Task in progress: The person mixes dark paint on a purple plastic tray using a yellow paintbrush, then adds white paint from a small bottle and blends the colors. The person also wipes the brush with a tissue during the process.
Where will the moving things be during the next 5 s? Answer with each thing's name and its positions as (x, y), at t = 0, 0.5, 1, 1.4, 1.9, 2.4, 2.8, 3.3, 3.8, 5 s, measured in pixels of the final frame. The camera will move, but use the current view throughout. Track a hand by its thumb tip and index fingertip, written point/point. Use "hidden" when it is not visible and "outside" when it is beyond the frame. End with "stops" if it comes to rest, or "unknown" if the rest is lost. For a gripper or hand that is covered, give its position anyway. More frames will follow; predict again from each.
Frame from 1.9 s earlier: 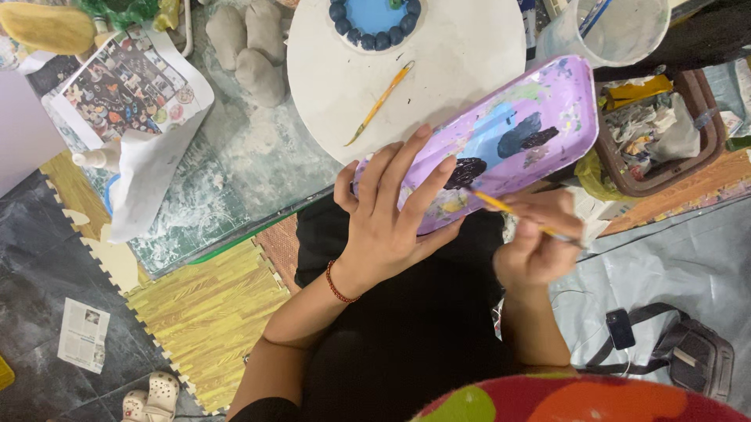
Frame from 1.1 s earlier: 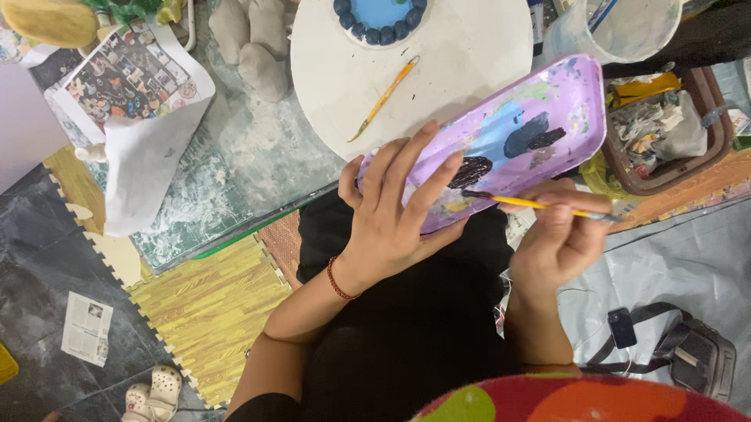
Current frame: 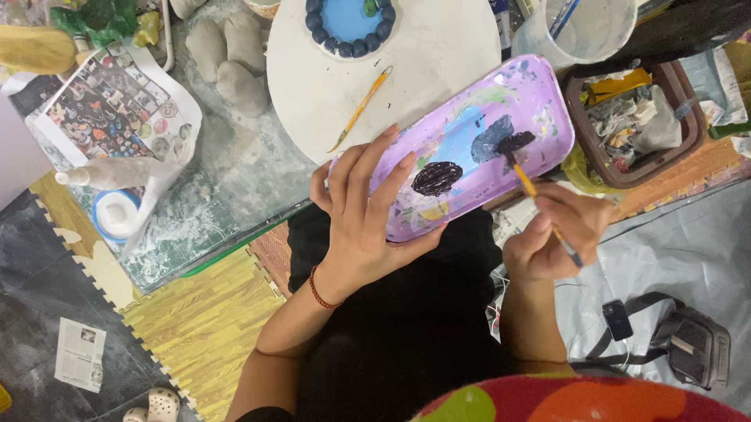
purple plastic tray: (460, 148) (459, 148) (458, 148) (456, 149) (452, 144) (452, 146) (453, 145) (453, 148) (456, 158) (435, 157)
yellow paintbrush: (542, 207) (542, 205) (552, 201) (544, 207) (539, 202) (536, 203) (554, 189) (568, 176) (577, 178) (552, 178)
left hand: (440, 220)/(407, 157) (442, 220)/(408, 157) (440, 219)/(408, 156) (441, 219)/(407, 156) (440, 218)/(404, 153) (439, 216)/(405, 156) (438, 216)/(406, 154) (438, 220)/(405, 152) (436, 228)/(410, 161) (418, 223)/(391, 149)
right hand: (542, 215)/(550, 206) (543, 215)/(548, 203) (551, 209)/(561, 199) (546, 207)/(553, 201) (540, 206)/(547, 197) (541, 202)/(549, 194) (558, 189)/(567, 185) (589, 181)/(575, 179) (601, 178)/(593, 172) (570, 174)/(565, 168)

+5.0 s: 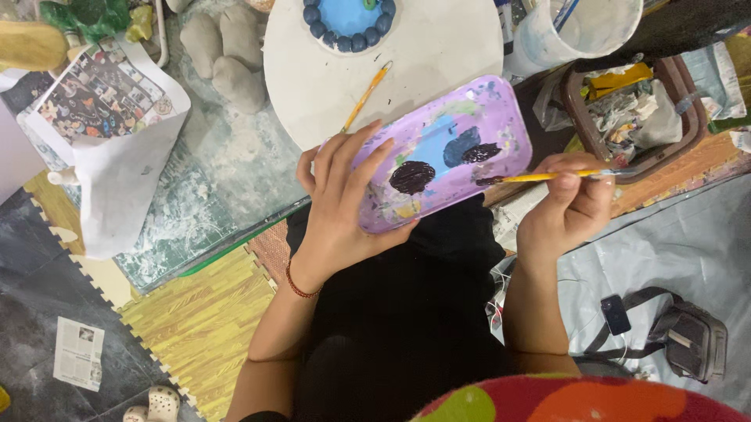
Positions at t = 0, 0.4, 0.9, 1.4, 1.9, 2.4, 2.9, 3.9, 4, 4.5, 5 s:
purple plastic tray: (432, 155) (425, 147) (415, 139) (394, 132) (399, 125) (374, 129) stops
yellow paintbrush: (549, 176) (554, 179) (686, 38) (592, 3) (592, 3) hidden hidden hidden hidden hidden hidden
crumpled white tissue: hidden hidden hidden hidden hidden hidden (219, 123) (239, 54) (233, 48) (249, 54) hidden
left hand: (415, 221)/(388, 145) (408, 212)/(378, 137) (404, 204)/(367, 129) (387, 197)/(342, 110) (390, 176)/(364, 91) (254, 97)/(262, 39) (249, 100)/(234, 104) (230, 72)/(212, 57) (219, 72)/(199, 50) (276, 97)/(257, 68) outside
right hand: (567, 173)/(562, 167) (552, 164)/(578, 168) (687, 7)/(715, 21) (641, 56)/(700, 28) (646, 79)/(666, 66) (490, 120)/(495, 96) (374, 48)/(371, 33) (341, 110)/(308, 76) (330, 103)/(305, 61) (260, 35)/(278, 33) outside

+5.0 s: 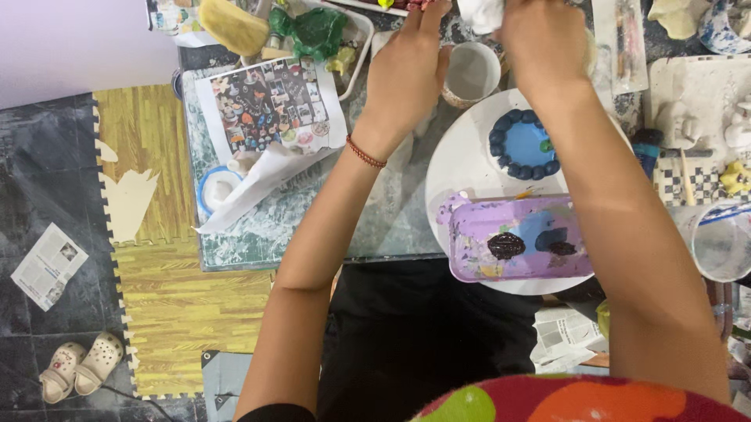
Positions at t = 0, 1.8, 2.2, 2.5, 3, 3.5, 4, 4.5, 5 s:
purple plastic tray: (520, 238) (520, 238) (520, 238) (520, 238) (519, 233) (523, 245) (532, 246) (549, 235) (552, 239)
curved yellow sculpting tool: (520, 195) (520, 195) (520, 195) (520, 195) (520, 195) (520, 195) (520, 195) (517, 193) (577, 273)
small white paint bottle: hidden hidden (582, 35) (579, 139) (452, 186) (448, 220) (485, 216) (486, 214) (514, 257)
white bottle cap: hidden hidden hidden (603, 139) (462, 182) (458, 216) (495, 216) (494, 212) (516, 256)
left hand: (446, 49)/(443, 6) (523, 16)/(517, 15) (591, 55)/(574, 5) (554, 183)/(568, 159) (462, 201)/(453, 169) (455, 239)/(453, 202) (488, 230)/(489, 200) (486, 225)/(482, 198) (552, 286)/(545, 261)

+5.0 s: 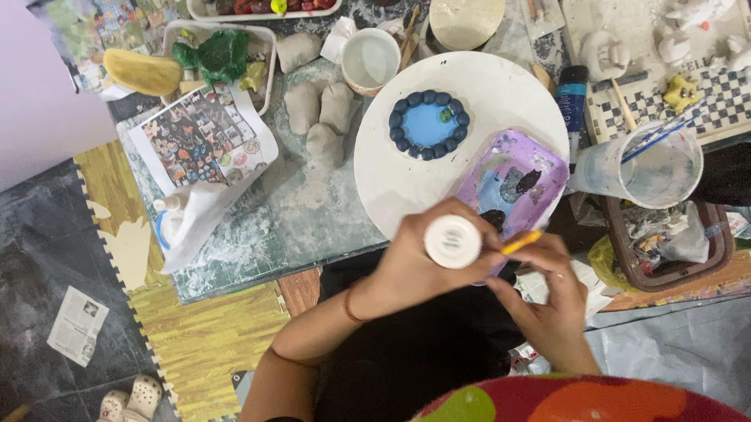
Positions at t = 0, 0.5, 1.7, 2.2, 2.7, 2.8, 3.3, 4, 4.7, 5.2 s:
curved yellow sculpting tool: (520, 243) (734, 234) (692, 186) (736, 177) (506, 127) (501, 126) (503, 137) (548, 259) (613, 364) (617, 386)
crumpled white tissue: (339, 39) (339, 39) (339, 39) (339, 39) (343, 22) (344, 18) (348, 0) (522, 180) (540, 215) (557, 282)
small white paint bottle: (451, 243) (469, 223) (545, 102) stops
white bottle cap: (452, 241) (475, 221) (558, 99) (564, 97) stops
left hand: (494, 263)/(482, 239) (499, 256)/(481, 199) (546, 136)/(562, 60) (432, 60)/(433, 40) (341, 14)/(344, 16) (340, 21)/(353, 23) (324, 21)/(314, 5) (483, 231)/(481, 182) (499, 269)/(512, 234) (528, 294)/(532, 272)
right hand: (488, 282)/(516, 254) (714, 289)/(722, 280) (667, 190)/(682, 192) (709, 214)/(716, 214) (551, 133)/(563, 135) (549, 132)/(564, 138) (569, 136)/(569, 148) (568, 244)/(579, 243) (634, 351)/(641, 325) (584, 337)/(609, 341)

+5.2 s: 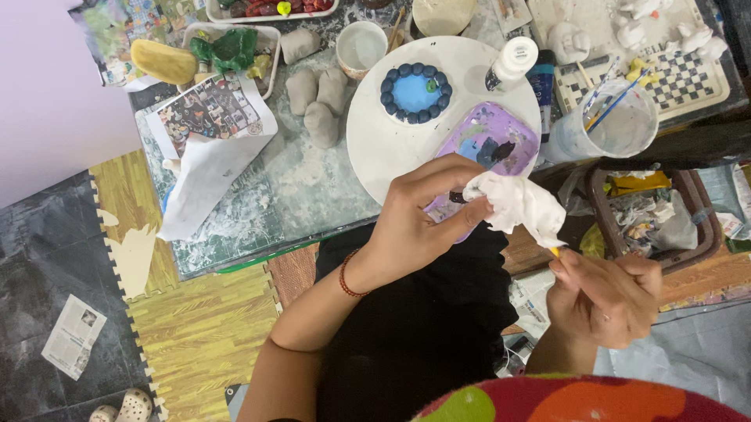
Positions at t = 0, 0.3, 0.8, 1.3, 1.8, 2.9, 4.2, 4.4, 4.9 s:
curved yellow sculpting tool: (555, 251) (551, 250) (559, 245) (548, 253) (542, 260) (552, 273) (534, 260) (531, 251) (523, 218)
crumpled white tissue: (518, 205) (510, 215) (477, 190) (489, 239) (470, 253) (477, 256) (470, 248) (466, 235) hidden
left hand: (486, 208)/(488, 186) (478, 211)/(483, 185) (453, 206)/(462, 164) (473, 234)/(481, 215) (457, 234)/(462, 217) (472, 256)/(487, 244) (475, 247)/(485, 235) (469, 230)/(479, 217) unknown
right hand: (550, 260)/(573, 260) (550, 267)/(574, 268) (596, 269)/(606, 259) (560, 257)/(582, 256) (573, 272)/(591, 268) (586, 285)/(595, 281) (551, 258)/(562, 271) (555, 257)/(567, 267) (548, 225)/(552, 235)

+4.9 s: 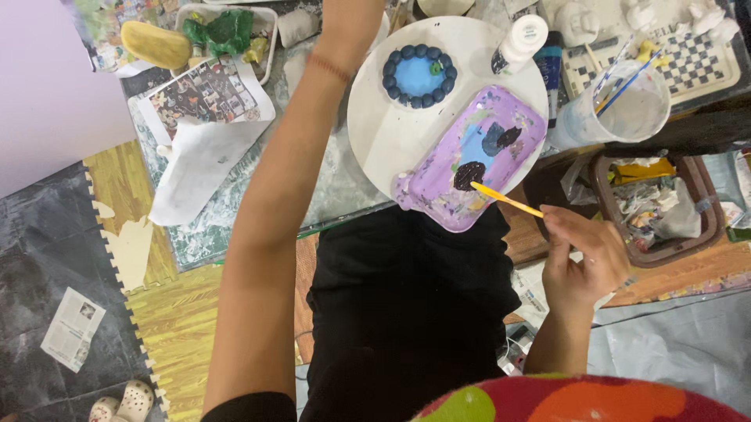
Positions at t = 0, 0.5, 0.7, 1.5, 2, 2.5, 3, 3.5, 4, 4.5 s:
curved yellow sculpting tool: (526, 209) (577, 170) (614, 181) (567, 200) (548, 142) (532, 94) (520, 55) (573, 209) (525, 274) (476, 237)
small white paint bottle: (518, 46) (518, 46) (532, 38) (528, 194) (450, 244) (408, 212) (405, 183) (425, 185) (443, 190) (447, 192)
white bottle cap: (528, 33) (528, 33) (539, 27) (541, 196) (520, 266) (518, 105) (501, 55) (500, 47) stops
right hand: (552, 216)/(556, 226) (586, 193)/(604, 201) (627, 190)/(641, 206) (519, 200)/(557, 173) (502, 270)/(523, 236) (500, 118)/(533, 86) (497, 66)/(525, 38) (618, 221)/(604, 202) (521, 282)/(535, 276) (452, 241)/(481, 236)

